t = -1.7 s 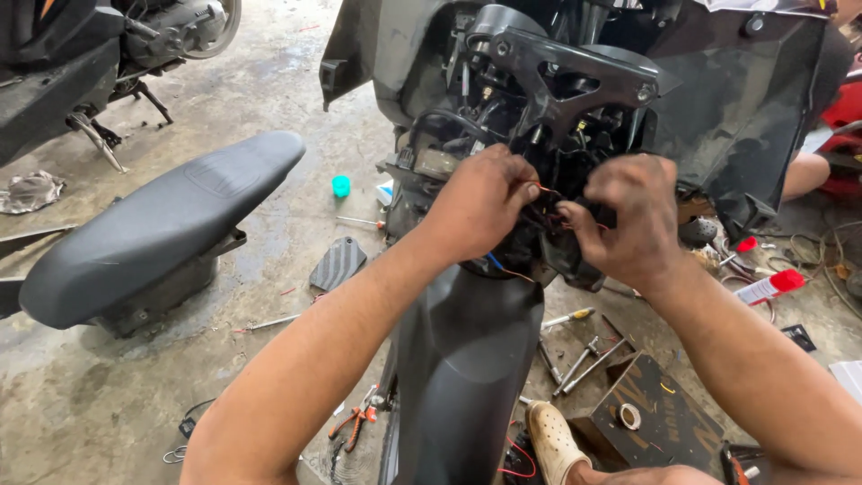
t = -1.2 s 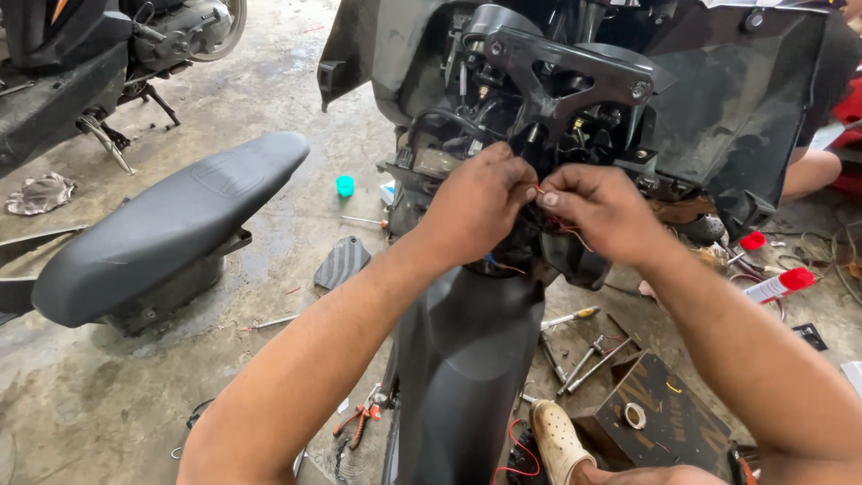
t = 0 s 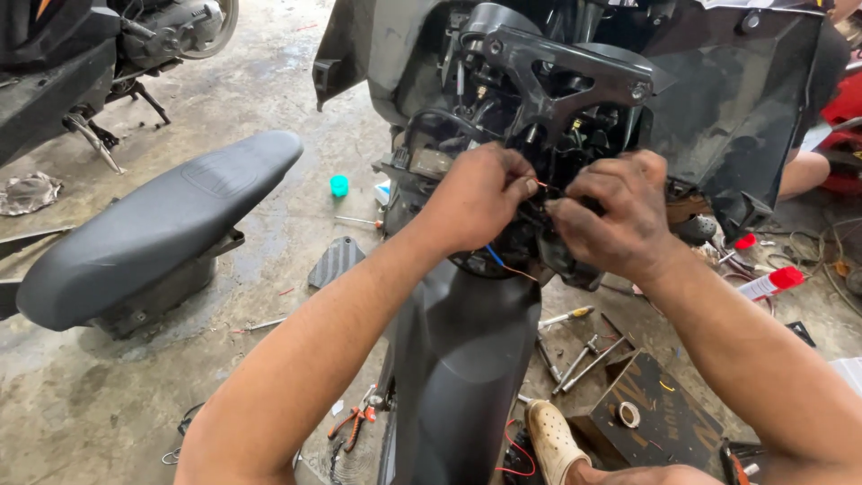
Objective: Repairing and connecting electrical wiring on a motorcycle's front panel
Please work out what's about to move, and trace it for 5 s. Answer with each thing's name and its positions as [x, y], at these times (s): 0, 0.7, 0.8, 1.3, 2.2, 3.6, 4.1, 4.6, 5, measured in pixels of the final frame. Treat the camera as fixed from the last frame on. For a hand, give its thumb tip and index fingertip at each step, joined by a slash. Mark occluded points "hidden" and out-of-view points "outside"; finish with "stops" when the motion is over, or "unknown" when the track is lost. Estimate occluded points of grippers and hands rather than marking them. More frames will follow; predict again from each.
red wire with stripped end: [541, 186] [539, 201] [540, 195] [537, 194] [534, 188] [566, 231] hidden hidden hidden
left hand: [534, 183]/[532, 182] [531, 192]/[527, 190] [534, 187]/[528, 185] [533, 192]/[526, 187] [528, 190]/[526, 186] [404, 421]/[350, 298] unknown
right hand: [554, 208]/[557, 209] [540, 212]/[547, 221] [544, 225]/[548, 210] [542, 199]/[546, 195] [539, 194]/[542, 186] outside unknown

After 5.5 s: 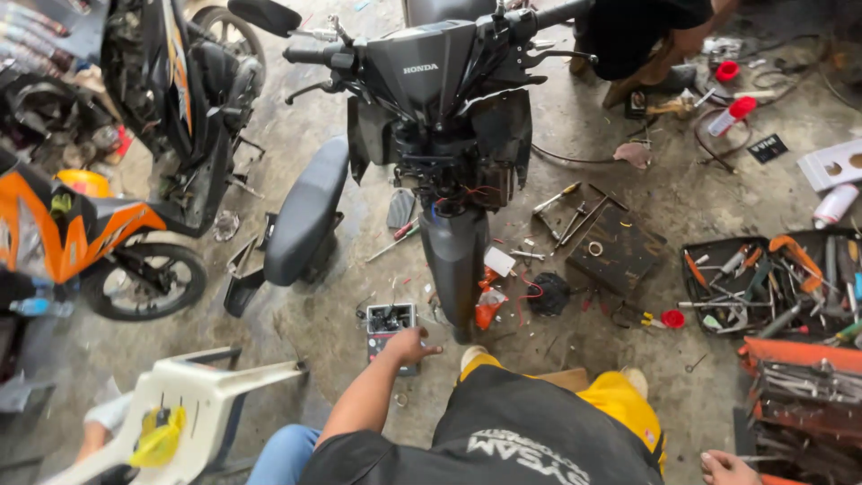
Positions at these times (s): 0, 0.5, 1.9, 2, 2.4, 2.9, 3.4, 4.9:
test light probe with red lead: hidden hidden hidden hidden hidden outside outside [535, 281]
left hand: [445, 350]/[427, 334] [638, 342]/[616, 326] unknown
right hand: [697, 444]/[702, 453] outside outside outside outside outside outside [524, 299]/[520, 273]

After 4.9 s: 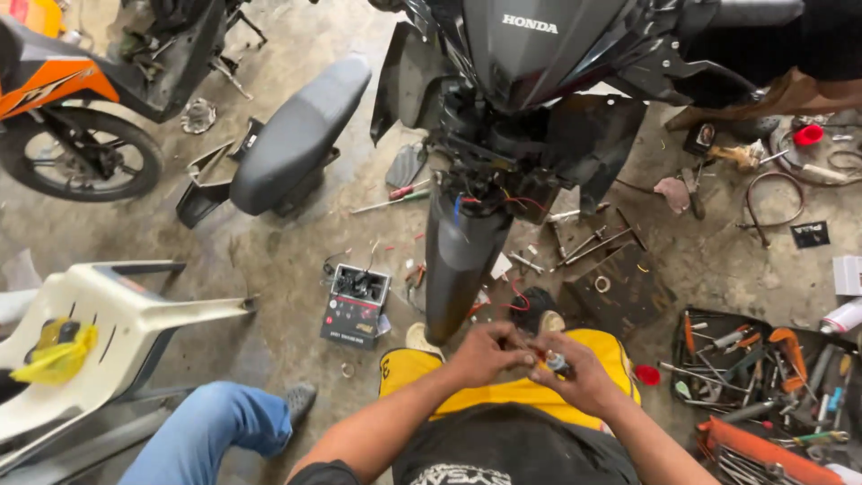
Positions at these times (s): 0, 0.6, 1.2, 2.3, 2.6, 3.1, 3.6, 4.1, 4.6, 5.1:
test light probe with red lead: [550, 358] [517, 283] [489, 291] [578, 308] [546, 319] [565, 313] [568, 309] [525, 298] [506, 267] [503, 264]
red wire with stripped end: [470, 201] [470, 201] hidden [471, 208] [472, 199] [466, 228] [466, 228] [473, 223] [477, 194] [477, 197]
left hand: [533, 355]/[525, 344] [461, 288]/[456, 277] [466, 279]/[459, 277] [461, 217]/[463, 208] [472, 201]/[480, 189] [496, 296]/[503, 288] [482, 254]/[486, 260] [478, 235]/[480, 225] [472, 190]/[482, 188] [469, 192]/[479, 193]
right hand: [528, 375]/[534, 340] [521, 301]/[522, 286] [475, 298]/[482, 297] [560, 309]/[547, 299] [522, 302]/[521, 295] [533, 306]/[530, 301] [532, 298]/[533, 297] [510, 279]/[513, 271] [493, 251]/[493, 244] [491, 247]/[490, 240]

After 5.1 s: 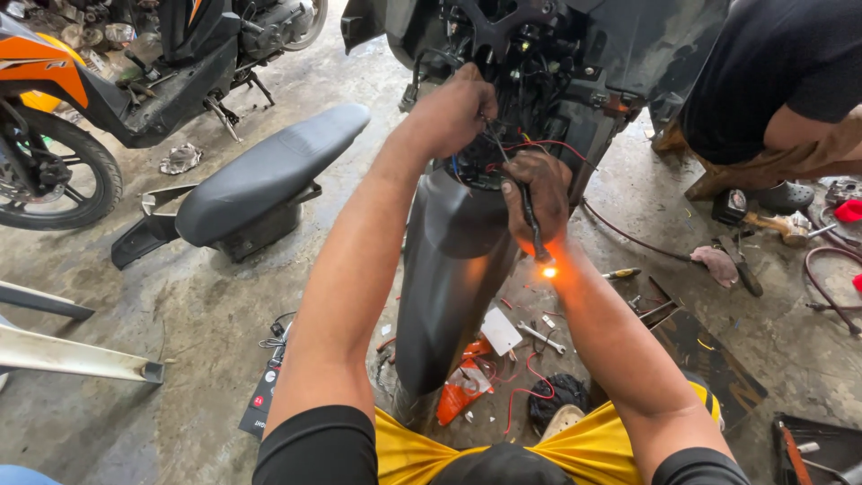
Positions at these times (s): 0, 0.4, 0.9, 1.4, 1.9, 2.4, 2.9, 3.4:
test light probe with red lead: [529, 216] [660, 335] [475, 354] [631, 353] [839, 318] [772, 358] [486, 363] [462, 356]
left hand: [472, 121]/[488, 121] [448, 145]/[471, 74] [351, 346]/[338, 332] [467, 450]/[468, 433] [509, 210]/[502, 202] [568, 277]/[568, 268] [500, 482]/[491, 465] [449, 481]/[445, 477]
right hand: [508, 180]/[508, 169] [603, 292]/[592, 276] [478, 362]/[476, 352] [602, 324]/[578, 318] outside/[807, 289] [725, 351]/[725, 339] [472, 360]/[477, 366] [448, 363]/[454, 367]

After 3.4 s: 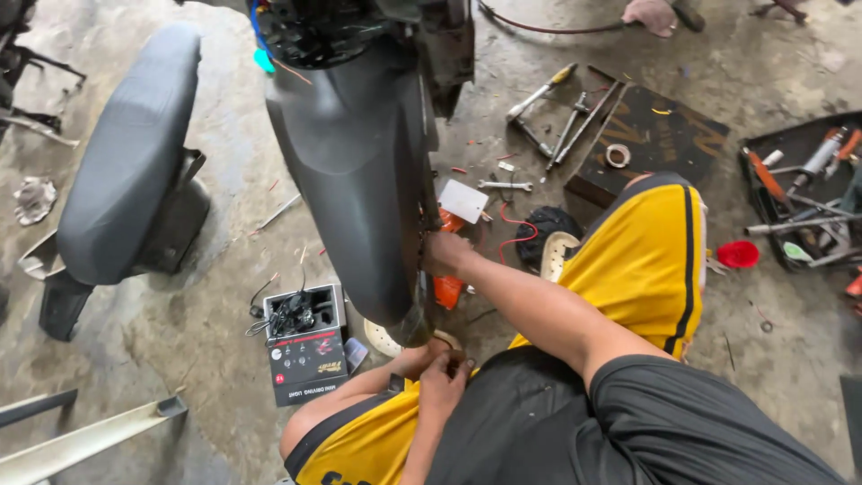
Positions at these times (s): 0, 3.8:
left hand: [469, 361]/[465, 359] [655, 160]/[655, 80]

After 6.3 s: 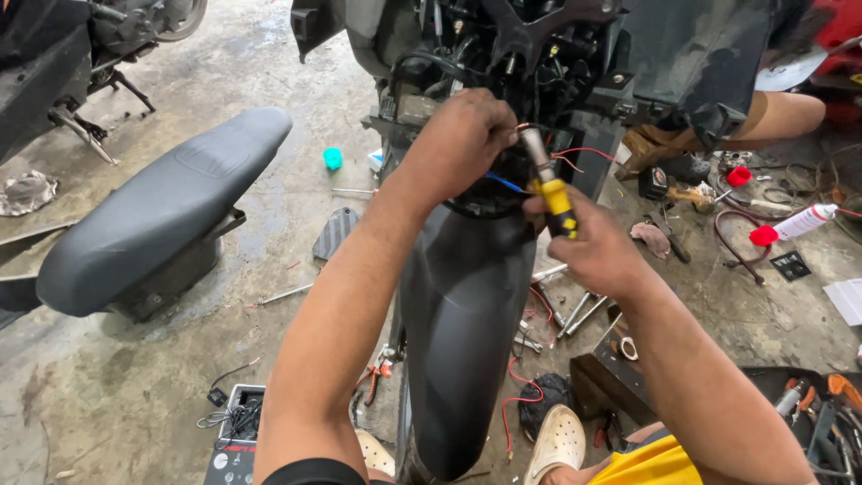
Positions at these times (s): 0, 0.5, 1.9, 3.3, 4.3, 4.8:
yellow utility knife: [552, 191] [551, 185] [546, 183] [576, 238] [541, 189] [644, 290]
red wire with stripped end: [521, 128] [519, 127] [515, 129] [523, 142] [513, 130] [502, 141]
left hand: [514, 139]/[505, 139] [518, 133]/[517, 131] [513, 136]/[505, 138] [517, 134]/[522, 128] [511, 139]/[511, 133] [487, 161]/[483, 96]
right hand: [557, 244]/[528, 209] [551, 237]/[527, 207] [548, 235]/[523, 207] [573, 299]/[544, 258] [542, 237]/[528, 211] [664, 324]/[625, 283]

